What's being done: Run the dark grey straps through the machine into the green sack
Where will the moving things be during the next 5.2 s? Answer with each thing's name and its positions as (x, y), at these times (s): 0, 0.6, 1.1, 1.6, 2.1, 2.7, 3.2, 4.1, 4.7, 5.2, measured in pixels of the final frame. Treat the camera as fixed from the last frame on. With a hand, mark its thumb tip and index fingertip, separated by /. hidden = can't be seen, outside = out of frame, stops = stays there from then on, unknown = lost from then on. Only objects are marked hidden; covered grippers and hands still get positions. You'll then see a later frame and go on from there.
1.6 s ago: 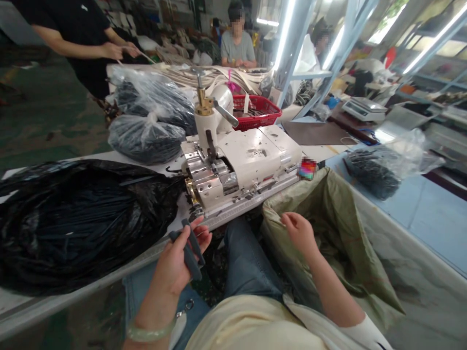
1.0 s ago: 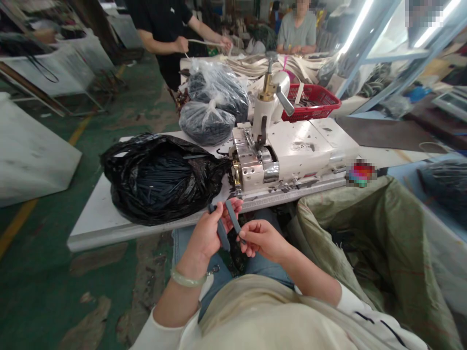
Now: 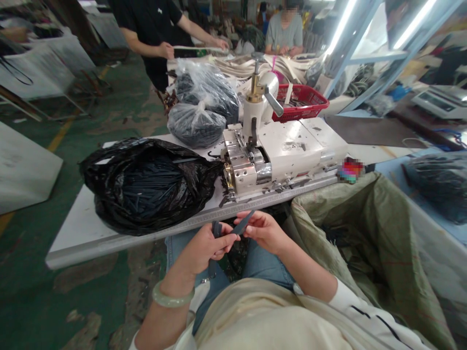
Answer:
dark grey strap: (243, 224) (253, 176) (254, 161) hidden hidden hidden hidden hidden hidden hidden
dark grey strap: hidden hidden hidden (212, 234) (206, 238) (213, 234) (225, 240) (253, 162) hidden hidden
dark grey strap: (217, 231) (212, 229) (208, 232) hidden hidden (199, 247) (201, 224) (194, 233) (213, 239) (202, 245)
left hand: (239, 237)/(234, 240) (230, 226)/(237, 233) (225, 223)/(233, 232) (205, 202)/(224, 204) (185, 215)/(215, 219) (196, 211)/(209, 218) (218, 216)/(222, 218) (200, 207)/(208, 215) (188, 203)/(214, 204) (199, 214)/(207, 207)
right hand: (246, 229)/(240, 215) (253, 179)/(253, 187) (256, 158)/(258, 167) (337, 207)/(346, 208) (211, 253)/(222, 260) (222, 246)/(229, 255) (223, 230)/(213, 243) (256, 162)/(258, 170) (328, 208)/(337, 206) (221, 241)/(226, 248)

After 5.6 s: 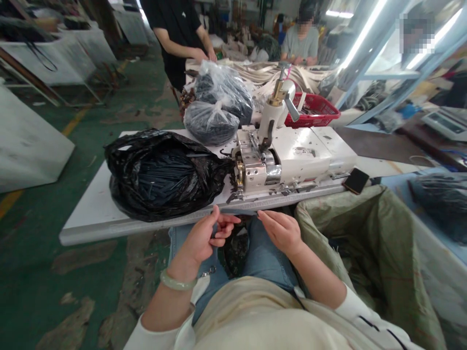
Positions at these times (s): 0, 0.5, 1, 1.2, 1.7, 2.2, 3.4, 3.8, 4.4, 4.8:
dark grey strap: (241, 214) (245, 219) (252, 216) (253, 216) (257, 218) (260, 216) (263, 165) (346, 200) hidden hidden
dark grey strap: (215, 230) (209, 218) (215, 218) (220, 219) (234, 225) (232, 224) (229, 228) (227, 220) (228, 218) (241, 225)
left hand: (221, 207)/(236, 220) (230, 214)/(225, 223) (235, 214)/(239, 227) (240, 219)/(242, 230) (253, 229)/(253, 240) (254, 230)/(251, 232) (247, 216)/(249, 224) (214, 194)/(238, 197) (209, 201)/(233, 197) (230, 219)/(236, 220)
right hand: (263, 223)/(255, 216) (257, 224)/(258, 209) (263, 209)/(259, 210) (263, 209)/(260, 211) (260, 212)/(258, 210) (265, 207)/(260, 209) (264, 161)/(263, 171) (338, 204)/(333, 211) (234, 236)/(232, 247) (259, 234)/(248, 222)

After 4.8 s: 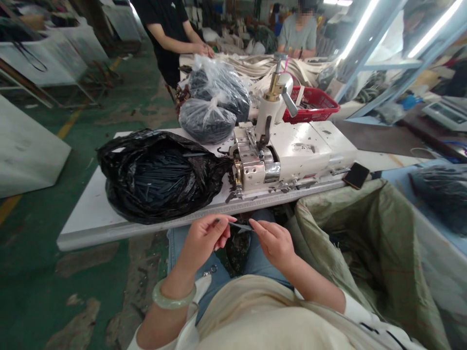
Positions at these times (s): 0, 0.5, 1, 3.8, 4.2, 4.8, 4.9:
dark grey strap: (240, 226) (237, 228) (262, 168) hidden hidden hidden hidden
bunch of dark grey straps: hidden hidden hidden (151, 152) (149, 161) (147, 164) (147, 165)
left hand: (228, 220)/(235, 220) (230, 223)/(230, 206) (245, 226)/(238, 204) (152, 164)/(152, 161) (145, 154)/(140, 155) (143, 157)/(136, 155) (141, 160)/(132, 157)
right hand: (259, 233)/(248, 222) (249, 229)/(245, 221) (263, 173)/(262, 183) unknown

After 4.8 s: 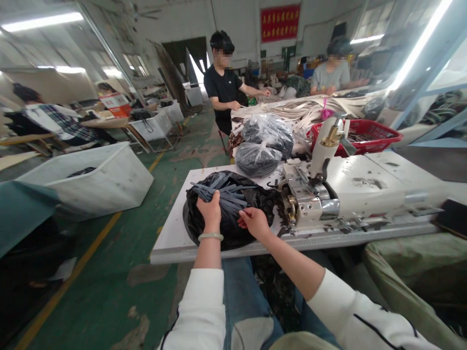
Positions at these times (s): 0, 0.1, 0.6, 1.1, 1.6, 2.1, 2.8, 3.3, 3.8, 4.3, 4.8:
bunch of dark grey straps: (218, 195) (217, 196) (217, 200) (216, 201) (216, 200) (217, 199) (215, 199) (215, 197) (197, 190) (218, 203) (231, 207)
dark grey strap: (238, 211) (241, 210) (261, 220) (276, 231) (295, 254) (298, 217) (324, 197) (416, 223) hidden hidden hidden
left hand: (217, 190)/(211, 189) (215, 192)/(208, 190) (214, 195)/(207, 193) (215, 196)/(208, 192) (217, 194)/(209, 193) (217, 194)/(208, 192) (216, 194)/(207, 192) (212, 194)/(204, 192) (187, 180)/(180, 179) (216, 198)/(212, 197) (232, 202)/(229, 199)
right hand: (236, 212)/(238, 219) (242, 212)/(243, 218) (265, 232)/(260, 228) (277, 244)/(269, 232) (299, 240)/(287, 233) (306, 221)/(302, 234) (329, 197)/(330, 207) (421, 235)/(411, 245) (328, 252)/(323, 241) (239, 234)/(243, 232) (249, 224)/(249, 227)

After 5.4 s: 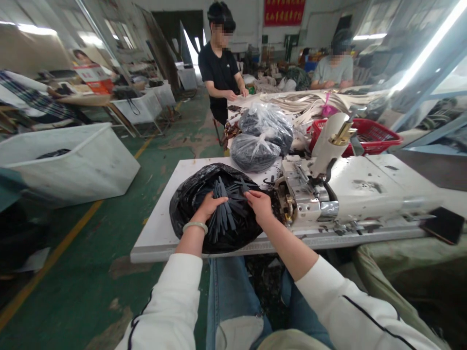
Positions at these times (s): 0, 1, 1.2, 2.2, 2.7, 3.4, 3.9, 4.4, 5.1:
bunch of dark grey straps: (225, 204) (219, 197) (219, 196) (224, 216) (278, 247) (278, 241) (278, 244) (286, 250) (302, 280)
dark grey strap: (244, 191) (290, 258) (293, 262) (310, 264) (313, 263) (317, 234) (328, 199) hidden hidden
left hand: (228, 198)/(226, 194) (234, 203)/(213, 201) (230, 198)/(219, 195) (238, 218)/(233, 203) (297, 247)/(288, 233) (298, 245)/(286, 231) (298, 245)/(286, 229) (305, 249)/(296, 235) (330, 286)/(318, 279)
right hand: (245, 194)/(243, 193) (293, 259)/(288, 261) (297, 264)/(291, 265) (312, 265)/(308, 267) (320, 270)/(317, 276) (323, 238)/(317, 247) (333, 200)/(330, 210) (459, 285)/(457, 291) (314, 254)/(322, 251)

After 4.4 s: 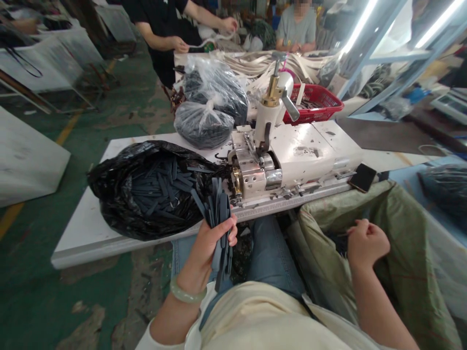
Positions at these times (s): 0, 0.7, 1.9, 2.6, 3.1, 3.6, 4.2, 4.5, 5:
bunch of dark grey straps: (219, 226) (236, 249) (190, 225) (191, 223) (193, 223) (196, 222) (210, 232) (205, 232) (201, 227)
dark grey strap: hidden (249, 229) (234, 232) (257, 196) (265, 172) (360, 217) hidden hidden hidden
dark grey strap: hidden hidden hidden hidden hidden hidden (230, 221) (244, 212) (241, 219)
left hand: (236, 222)/(233, 209) (258, 249)/(252, 244) (211, 221)/(204, 207) (211, 220)/(204, 207) (212, 219)/(205, 206) (214, 219)/(208, 207) (230, 233)/(227, 219) (226, 232)/(223, 216) (221, 226)/(214, 211)
right hand: (360, 223)/(359, 227) (247, 224)/(257, 220) (242, 241)/(240, 246) (256, 208)/(256, 212) (268, 173)/(270, 184) (356, 221)/(353, 226) (237, 202)/(233, 211) (261, 198)/(256, 200) (262, 208)/(250, 214)

